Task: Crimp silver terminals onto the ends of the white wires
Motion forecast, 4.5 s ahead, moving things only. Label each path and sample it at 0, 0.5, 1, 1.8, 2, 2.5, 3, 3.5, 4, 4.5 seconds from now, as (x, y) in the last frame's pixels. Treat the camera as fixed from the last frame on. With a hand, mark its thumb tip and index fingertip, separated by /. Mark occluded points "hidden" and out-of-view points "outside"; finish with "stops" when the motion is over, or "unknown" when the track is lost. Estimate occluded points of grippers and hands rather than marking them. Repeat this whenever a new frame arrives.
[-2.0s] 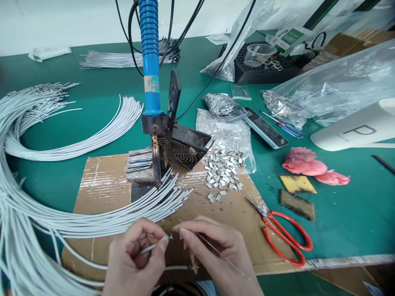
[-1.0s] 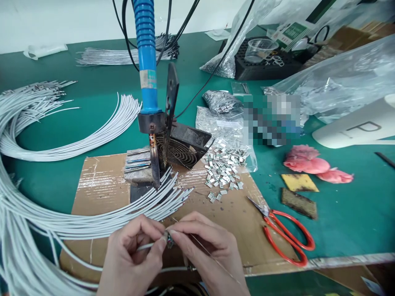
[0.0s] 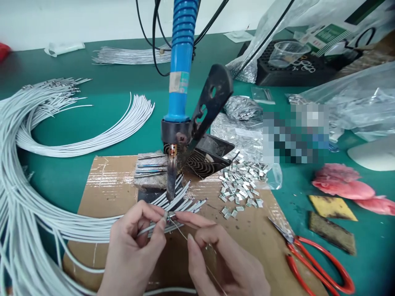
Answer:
white cable with metal connector: (149, 229) (150, 220) (149, 217) (148, 212) stops
thin solder wire: (202, 262) (203, 248) (203, 244) stops
left hand: (166, 220)/(161, 227) (168, 212)/(164, 219) (166, 211)/(166, 214) (167, 205)/(164, 209) stops
right hand: (190, 236)/(192, 258) (190, 224)/(190, 243) (191, 220)/(189, 237) (189, 215)/(191, 235) (189, 217)/(191, 235) (189, 217)/(191, 235) (189, 217)/(189, 235) stops

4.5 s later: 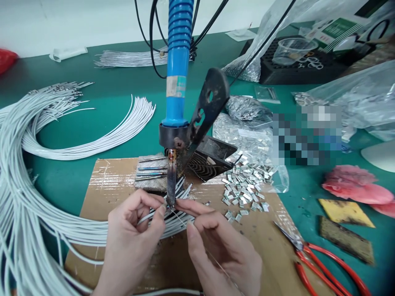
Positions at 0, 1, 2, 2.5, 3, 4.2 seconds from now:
white cable with metal connector: (147, 216) (147, 219) (149, 224) (151, 228) (151, 228) (149, 224)
thin solder wire: (207, 251) (207, 252) hidden hidden (221, 268) (211, 257)
left hand: (166, 209)/(164, 213) (168, 209)/(165, 215) (168, 214)/(164, 219) (171, 218)/(168, 223) (170, 220)/(166, 225) (165, 214)/(164, 223)

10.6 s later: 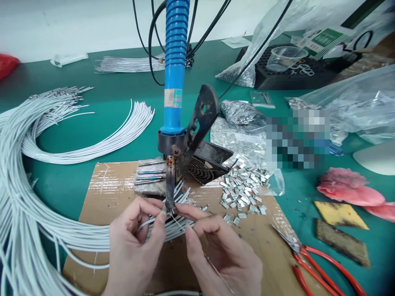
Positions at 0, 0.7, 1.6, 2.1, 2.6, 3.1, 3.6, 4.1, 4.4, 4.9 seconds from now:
white cable with metal connector: (147, 223) (147, 223) (147, 224) (147, 224) (146, 226) (147, 226) (147, 225) (149, 230) (151, 234) (156, 254)
thin solder wire: (203, 253) (204, 253) (203, 255) (203, 253) (203, 253) (203, 251) (203, 252) (204, 252) (206, 253) (217, 261)
left hand: (163, 212)/(161, 222) (163, 212)/(163, 223) (164, 212)/(162, 222) (164, 212)/(162, 223) (163, 213)/(162, 224) (164, 213)/(163, 224) (163, 212)/(163, 222) (166, 215)/(164, 225) (168, 219)/(165, 227) (168, 240)/(170, 246)
right hand: (187, 226)/(188, 243) (187, 225)/(188, 243) (188, 227)/(188, 244) (186, 225)/(187, 241) (184, 226)/(185, 242) (183, 225)/(184, 239) (184, 225)/(185, 241) (186, 223)/(186, 240) (186, 223)/(189, 240) (190, 221)/(182, 235)

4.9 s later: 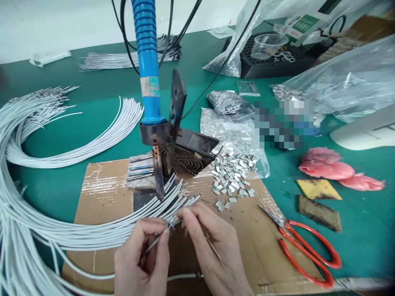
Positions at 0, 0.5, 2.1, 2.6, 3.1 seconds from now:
white cable with metal connector: (152, 245) (157, 270) hidden hidden hidden
thin solder wire: (209, 243) (215, 264) hidden (204, 204) (208, 230)
yellow sponge: (318, 189) (318, 189) (308, 184) (178, 203) (163, 212)
left hand: (164, 230)/(166, 236) (168, 254)/(167, 255) unknown
right hand: (183, 210)/(177, 224) (178, 231)/(179, 255) (345, 178)/(351, 174) (189, 202)/(194, 199) (174, 210)/(174, 210)

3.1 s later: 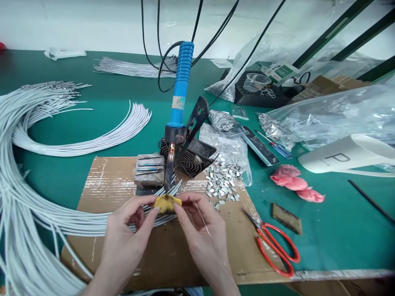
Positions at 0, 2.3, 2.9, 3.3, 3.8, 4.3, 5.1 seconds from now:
thin solder wire: (203, 220) (226, 239) (209, 256) (218, 252) (217, 266) (218, 269) (226, 265)
yellow sponge: (167, 202) (294, 212) stops
white cable with stripped end: hidden (182, 283) (171, 263) (172, 252) (175, 257) (161, 271) (178, 257)
left hand: (155, 206)/(157, 201) (191, 284)/outside (187, 258)/(173, 269) (185, 248)/(172, 263) (187, 254)/(172, 267) (188, 266)/(172, 281) (179, 255)/(181, 271)
right hand: (175, 203)/(175, 203) (224, 231)/(209, 239) (174, 251)/(176, 257) (192, 237)/(186, 239) (181, 253)/(174, 250) (182, 264)/(181, 276) (185, 252)/(186, 272)

